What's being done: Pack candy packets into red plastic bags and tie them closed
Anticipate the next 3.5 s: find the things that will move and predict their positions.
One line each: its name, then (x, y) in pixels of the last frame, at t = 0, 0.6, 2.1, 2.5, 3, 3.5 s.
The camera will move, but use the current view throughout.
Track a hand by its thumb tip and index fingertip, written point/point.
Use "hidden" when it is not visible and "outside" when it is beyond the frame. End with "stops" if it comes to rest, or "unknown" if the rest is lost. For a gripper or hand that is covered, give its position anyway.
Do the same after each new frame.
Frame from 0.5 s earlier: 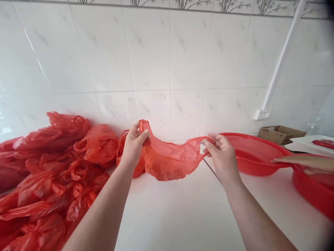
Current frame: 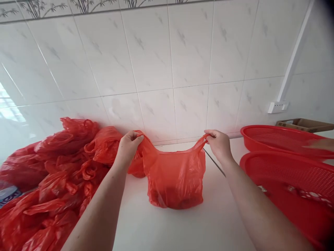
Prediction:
red plastic bag of candy packets: (175, 178) (178, 174) (183, 176) (186, 177) (172, 183) (66, 166)
left hand: (144, 135)/(141, 139) (175, 149)/(174, 149) (161, 189)/(160, 191) (174, 183)/(171, 171) (159, 185)/(165, 174) (50, 170)/(47, 156)
right hand: (207, 136)/(204, 131) (173, 157)/(170, 152) (192, 156)/(188, 156) (193, 159)/(192, 160) unknown

